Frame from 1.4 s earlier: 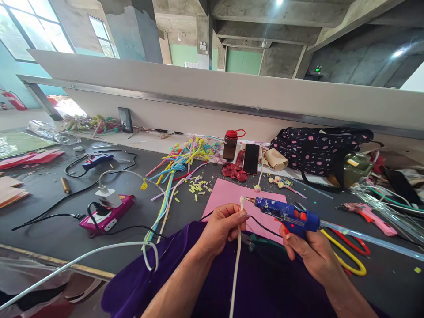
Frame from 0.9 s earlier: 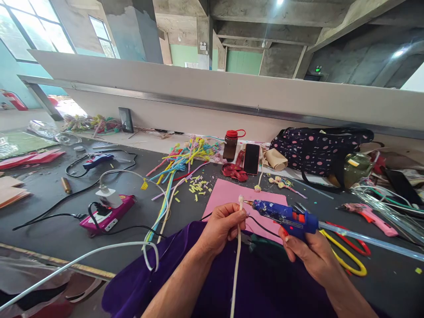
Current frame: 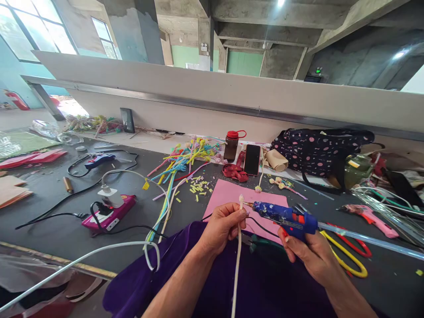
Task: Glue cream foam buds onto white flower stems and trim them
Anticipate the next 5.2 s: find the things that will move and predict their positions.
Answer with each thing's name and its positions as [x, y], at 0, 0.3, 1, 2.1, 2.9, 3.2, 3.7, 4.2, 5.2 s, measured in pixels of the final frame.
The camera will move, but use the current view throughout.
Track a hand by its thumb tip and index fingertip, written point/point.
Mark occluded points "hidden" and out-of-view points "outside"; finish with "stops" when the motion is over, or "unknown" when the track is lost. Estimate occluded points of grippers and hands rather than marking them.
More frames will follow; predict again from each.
white flower stem with bud: [238, 256] [238, 256] [239, 255] [238, 256] [237, 255] [238, 257] [242, 261] [247, 265] [236, 267]
blue hot glue gun: [290, 217] [290, 215] [293, 216] [290, 217] [289, 202] [262, 208] stops
left hand: [246, 210]/[243, 220] [246, 212]/[242, 220] [247, 212]/[243, 221] [247, 212]/[243, 221] [242, 207]/[241, 215] [246, 212]/[244, 222] [257, 221]/[253, 231] [262, 226]/[258, 236] [265, 232]/[266, 241]
right hand: [287, 236]/[285, 247] [288, 232]/[283, 239] [290, 234]/[285, 244] [286, 236]/[281, 241] [288, 211]/[281, 215] [265, 210]/[263, 211] [270, 226]/[265, 222] [267, 230]/[265, 233] [276, 221]/[276, 226]

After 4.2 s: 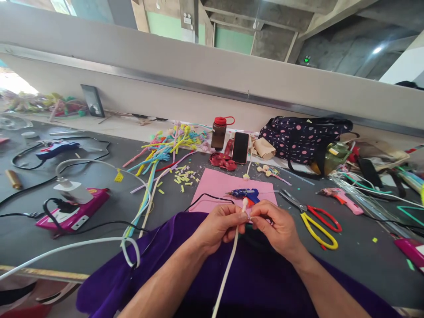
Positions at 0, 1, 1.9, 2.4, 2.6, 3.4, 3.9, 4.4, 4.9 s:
white flower stem with bud: [233, 254] [222, 257] [218, 262] [218, 261] [219, 260] [217, 260] [217, 260] [218, 259] [228, 256]
left hand: [249, 214]/[245, 224] [251, 220]/[253, 228] [251, 223]/[253, 233] [251, 223]/[252, 232] [249, 222]/[252, 231] [249, 223]/[252, 234] [250, 223]/[252, 234] [250, 223]/[252, 234] [250, 218]/[254, 228]
right hand: [253, 218]/[251, 221] [262, 208]/[262, 214] [261, 214]/[262, 220] [261, 214]/[259, 220] [262, 210]/[255, 214] [258, 226]/[251, 216] [257, 228]/[252, 220] [256, 230]/[250, 222] [260, 224]/[255, 212]

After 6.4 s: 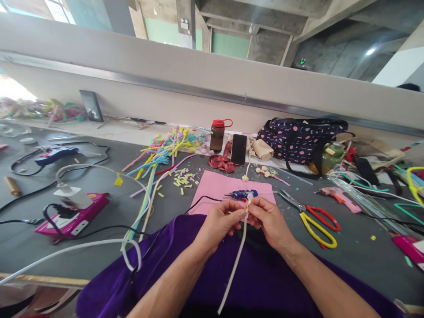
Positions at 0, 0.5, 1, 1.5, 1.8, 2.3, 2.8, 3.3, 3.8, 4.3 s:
white flower stem with bud: [239, 253] [243, 258] [244, 257] [244, 257] [244, 256] [245, 256] [245, 255] [246, 256] stops
left hand: [246, 210]/[244, 213] [240, 205]/[239, 209] [241, 207]/[241, 212] [241, 207]/[239, 215] [241, 208]/[238, 216] [242, 207]/[239, 217] [237, 203]/[241, 211] [244, 209]/[240, 215] [242, 209]/[240, 210] [239, 208]/[243, 203]
right hand: [247, 208]/[247, 212] [243, 214]/[243, 220] [241, 214]/[243, 222] [240, 216]/[242, 224] [240, 217]/[242, 225] [240, 216]/[242, 225] [244, 213]/[243, 221] stops

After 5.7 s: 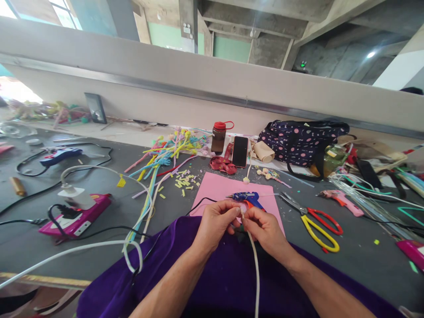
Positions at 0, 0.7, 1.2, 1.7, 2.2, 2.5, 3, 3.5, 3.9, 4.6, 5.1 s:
white flower stem with bud: [256, 259] [255, 259] [256, 259] [257, 258] [261, 260] [261, 260] [252, 257] [272, 254] [272, 253] [254, 250] [240, 265]
left hand: [243, 209]/[243, 211] [243, 208]/[245, 212] [241, 208]/[247, 207] [245, 214]/[242, 202] [248, 216]/[246, 210] [247, 215]/[246, 209] [252, 220]/[251, 213] [248, 214]/[248, 212] [247, 214]/[246, 219] [242, 208]/[240, 215] [249, 216]/[243, 226]
right hand: [242, 220]/[246, 228] [243, 218]/[246, 227] [244, 216]/[247, 224] [248, 217]/[249, 221] [250, 221]/[248, 222] [249, 221]/[247, 223] [250, 214]/[249, 220] [249, 213]/[249, 221] [247, 212]/[248, 222] [245, 215]/[242, 224] [255, 207]/[253, 211]

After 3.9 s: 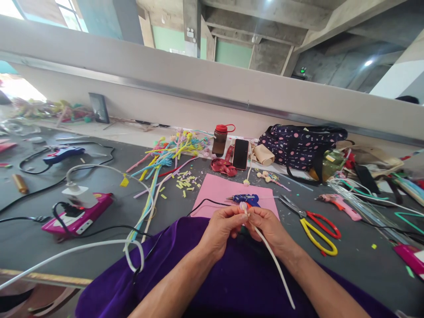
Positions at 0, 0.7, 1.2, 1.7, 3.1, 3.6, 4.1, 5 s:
white flower stem with bud: [272, 254] [254, 251] [240, 265] [231, 259] [228, 244] [228, 250] [229, 255] [234, 250]
scissors with red and yellow handles: [314, 226] [314, 226] [314, 226] [314, 226] [314, 226] [311, 225] [360, 247] [283, 223]
left hand: [248, 215]/[246, 220] [243, 209]/[241, 217] [250, 217]/[243, 227] [251, 219]/[245, 228] [243, 209]/[237, 220] stops
right hand: [247, 213]/[248, 223] [246, 216]/[243, 225] [256, 209]/[254, 213] [253, 211]/[252, 216] [258, 219]/[261, 233] [320, 233]/[313, 219] [347, 241]/[352, 220] [267, 228]/[272, 199]

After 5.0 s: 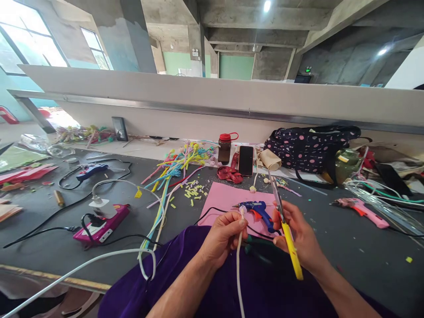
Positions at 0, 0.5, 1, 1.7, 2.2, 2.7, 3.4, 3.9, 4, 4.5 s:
white flower stem with bud: [238, 259] [236, 261] [247, 256] [259, 266] [251, 263] stops
scissors with red and yellow handles: [287, 231] [278, 234] [280, 233] [276, 231] [279, 241] [270, 240] stops
left hand: [246, 221]/[242, 227] [247, 224]/[240, 229] [246, 218]/[240, 222] [259, 229]/[255, 230] [251, 224]/[247, 225] stops
right hand: [273, 236]/[276, 205] [265, 240]/[264, 211] [267, 239]/[266, 214] [253, 237]/[258, 218] [263, 244]/[262, 214] [261, 245]/[258, 216] [258, 247]/[256, 217] stops

